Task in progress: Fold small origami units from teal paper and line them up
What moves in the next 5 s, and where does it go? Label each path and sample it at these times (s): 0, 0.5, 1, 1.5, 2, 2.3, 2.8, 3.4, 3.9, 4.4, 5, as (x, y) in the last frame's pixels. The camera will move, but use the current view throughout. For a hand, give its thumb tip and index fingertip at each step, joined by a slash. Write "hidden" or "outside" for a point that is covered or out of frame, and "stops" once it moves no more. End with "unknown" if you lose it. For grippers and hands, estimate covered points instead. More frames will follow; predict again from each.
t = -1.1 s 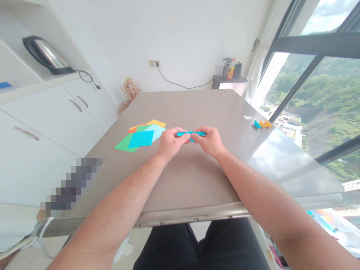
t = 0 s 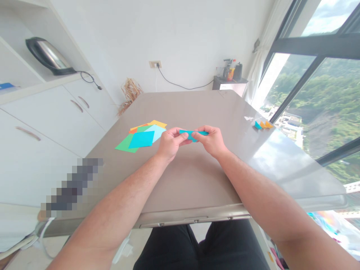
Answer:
left hand: (191, 133)/(186, 134) (187, 129)/(186, 134) (192, 132)/(187, 135) (189, 131)/(186, 134) (191, 134)/(187, 134) (192, 134)/(188, 136) (192, 135)/(190, 136) (188, 132)/(185, 134) (184, 129)/(185, 132) (194, 136)/(196, 135) (188, 134)/(186, 133)
right hand: (192, 134)/(194, 135) (192, 133)/(194, 135) (191, 134)/(194, 137) (192, 134)/(196, 135) (191, 137)/(196, 138) (191, 136)/(195, 137) (190, 137)/(196, 139) (197, 131)/(197, 134) (200, 127)/(198, 131) (187, 133)/(189, 130) (194, 136)/(192, 134)

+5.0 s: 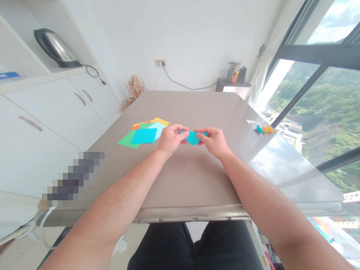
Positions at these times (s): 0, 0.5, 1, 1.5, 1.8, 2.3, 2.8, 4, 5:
right hand: (196, 135)/(194, 133) (197, 139)/(193, 137) (199, 138)/(195, 133) (202, 138)/(199, 137) (202, 135)/(200, 130) (205, 133)/(199, 129) (205, 134)/(202, 132) (197, 136)/(198, 137) (196, 138)/(195, 140)

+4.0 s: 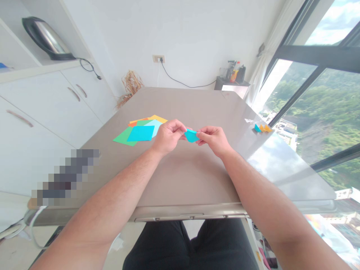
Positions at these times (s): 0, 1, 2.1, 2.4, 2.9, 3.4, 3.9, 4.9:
left hand: (189, 128)/(185, 131) (194, 135)/(190, 134) (196, 136)/(190, 134) (197, 135)/(190, 135) (193, 132)/(189, 134) (193, 133)/(190, 137) (190, 133)/(187, 135) (187, 132)/(185, 132)

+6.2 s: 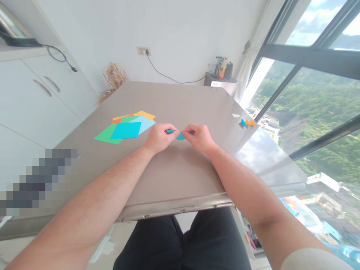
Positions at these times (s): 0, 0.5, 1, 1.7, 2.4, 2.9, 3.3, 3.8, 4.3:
folded teal origami paper: (180, 136) (178, 137) (180, 137) (183, 137) (181, 133) (179, 132) (173, 126) (176, 128) (178, 132)
left hand: (180, 132)/(178, 134) (180, 134)/(178, 136) (180, 134)/(178, 135) (178, 135)/(175, 136) (174, 128)/(172, 127) (173, 126)/(170, 127) (172, 123)/(173, 124) (179, 128)/(178, 122) (178, 133)/(182, 126)
right hand: (184, 133)/(183, 136) (185, 135)/(184, 138) (184, 135)/(184, 137) (188, 137)/(191, 136) (187, 134)/(193, 134) (185, 132)/(186, 135) (177, 132)/(177, 136) (175, 133)/(177, 134) (181, 132)/(179, 133)

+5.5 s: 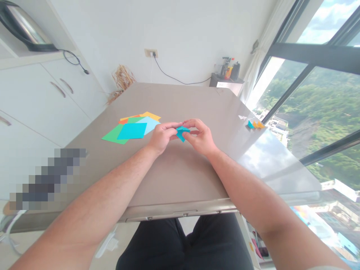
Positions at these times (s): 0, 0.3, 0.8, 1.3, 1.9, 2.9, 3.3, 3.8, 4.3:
left hand: (179, 132)/(184, 124) (180, 130)/(185, 126) (183, 129)/(185, 131) (184, 130)/(186, 133) (182, 132)/(186, 129) (186, 129)/(185, 131) (188, 131)/(188, 131) (188, 133)/(186, 125) (185, 133)/(185, 134)

